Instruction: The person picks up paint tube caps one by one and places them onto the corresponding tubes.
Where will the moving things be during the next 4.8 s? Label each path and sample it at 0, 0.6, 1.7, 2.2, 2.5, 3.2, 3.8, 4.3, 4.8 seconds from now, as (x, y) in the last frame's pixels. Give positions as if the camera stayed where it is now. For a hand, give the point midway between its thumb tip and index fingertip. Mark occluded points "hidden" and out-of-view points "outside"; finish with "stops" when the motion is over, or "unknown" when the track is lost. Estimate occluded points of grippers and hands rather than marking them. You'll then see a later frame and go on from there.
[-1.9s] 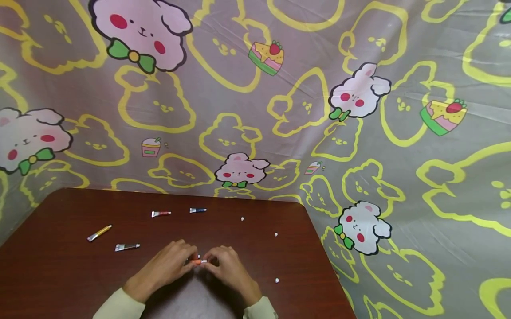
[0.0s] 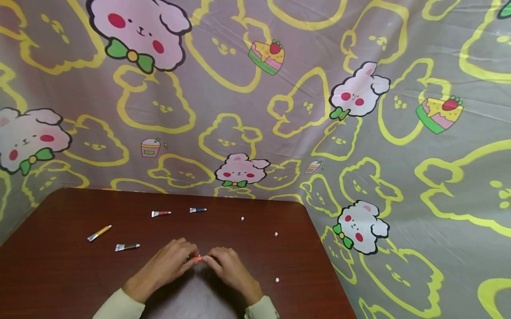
orange paint tube: (196, 260) (195, 260) (196, 259) (197, 259) (197, 259) (193, 264) (189, 270) (187, 274) (186, 274)
small white cap: (204, 259) (205, 258) (205, 257) (206, 257) (207, 258) (202, 262) (197, 269) stops
left hand: (197, 261) (197, 261) (197, 260) (198, 260) (198, 262) (194, 265) (191, 271) (186, 275) (186, 277)
right hand: (203, 261) (203, 261) (203, 260) (204, 259) (204, 260) (208, 263) (214, 266) (219, 270) (222, 274)

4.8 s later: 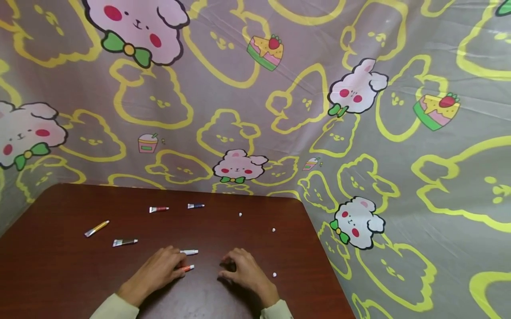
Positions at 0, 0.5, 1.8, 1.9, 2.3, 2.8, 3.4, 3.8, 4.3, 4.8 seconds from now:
black paint tube: (125, 242) (125, 242) (125, 242) (125, 242) (128, 241) (127, 241) (131, 239) (139, 241) (149, 244) (157, 247)
small white cap: hidden (226, 273) (225, 271) (225, 271) (227, 268) (229, 263) (227, 262) (226, 260) stops
left hand: (184, 272) (173, 263) (129, 242) (128, 242) (130, 243) (129, 244) (131, 243) (139, 244) (150, 248) (156, 250)

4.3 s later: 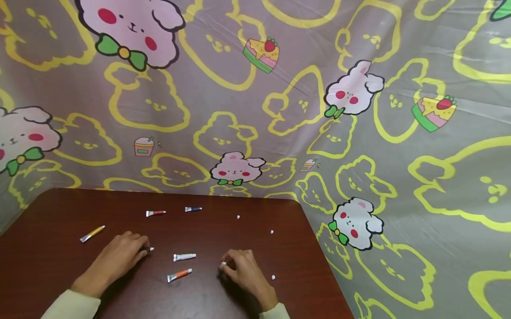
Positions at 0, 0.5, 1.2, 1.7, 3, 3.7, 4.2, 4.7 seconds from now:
black paint tube: (146, 249) (154, 252) (165, 252) (173, 255) (185, 259) (190, 260) stops
small white cap: (224, 263) (221, 262) (218, 261) (213, 261) (207, 260) (202, 259) stops
left hand: (147, 252) (153, 254) (165, 254) (173, 258) (185, 260) (190, 263) stops
right hand: (221, 265) (218, 264) (215, 264) (210, 264) (203, 263) (199, 263) stops

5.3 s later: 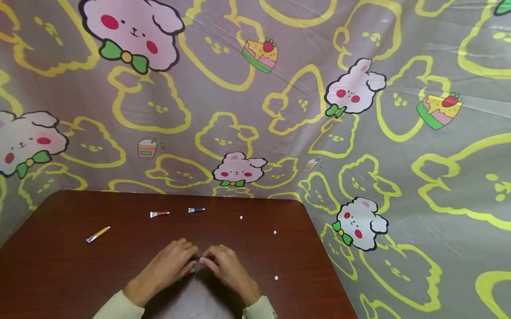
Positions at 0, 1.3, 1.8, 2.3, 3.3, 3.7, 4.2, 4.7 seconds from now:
black paint tube: (196, 260) (196, 259) (196, 258) (197, 259) (182, 251) (177, 248) (174, 247) (171, 246)
small white cap: (202, 260) (202, 259) (203, 258) (205, 259) (189, 250) (185, 247) (180, 247) (177, 245)
left hand: (196, 262) (198, 260) (197, 260) (199, 261) (183, 254) (178, 251) (174, 251) (171, 249)
right hand: (200, 261) (204, 262) (202, 261) (204, 261) (215, 265) (221, 267) (229, 268) (235, 272)

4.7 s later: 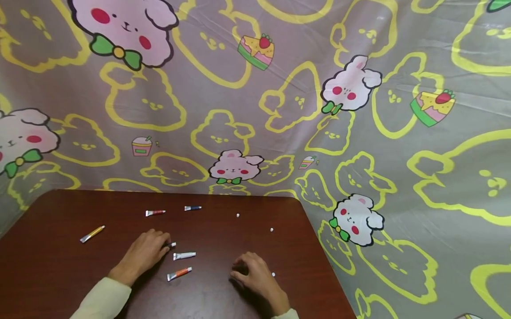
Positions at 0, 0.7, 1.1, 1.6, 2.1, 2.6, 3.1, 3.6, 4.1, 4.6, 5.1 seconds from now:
yellow paint tube: (93, 234) (93, 234) (93, 234) (93, 234) (93, 234) (93, 234) (93, 234) (99, 229) (96, 230) (104, 230) (123, 227)
small white cap: (274, 274) hidden hidden hidden hidden hidden (274, 272) (274, 272) (274, 269) (270, 266) (267, 264)
left hand: (168, 248) (166, 249) (165, 248) (149, 239) (121, 233) (106, 231) (98, 233) (93, 234) (88, 236) (96, 236) (116, 233)
right hand: (232, 270) (240, 274) (245, 277) (249, 278) (257, 276) (266, 272) (271, 271) (273, 274) (272, 273) (269, 269) (266, 265)

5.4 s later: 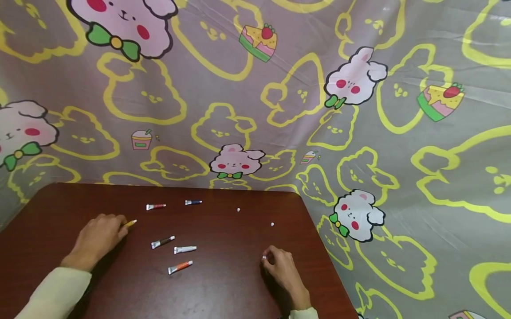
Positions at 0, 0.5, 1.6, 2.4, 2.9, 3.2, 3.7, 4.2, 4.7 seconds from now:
yellow paint tube: (129, 224) (138, 225) (147, 229) (155, 231) (160, 232) (164, 232) (168, 236) (172, 239) (176, 240)
small white cap: (264, 258) (259, 255) (251, 251) (243, 248) (235, 247) (230, 247) (224, 247) (218, 246) (213, 245)
left hand: (124, 228) (133, 228) (142, 231) (151, 234) (157, 234) (160, 235) (165, 238) (169, 240) (173, 241)
right hand: (264, 259) (258, 257) (249, 251) (240, 250) (233, 249) (228, 248) (222, 250) (216, 249) (210, 248)

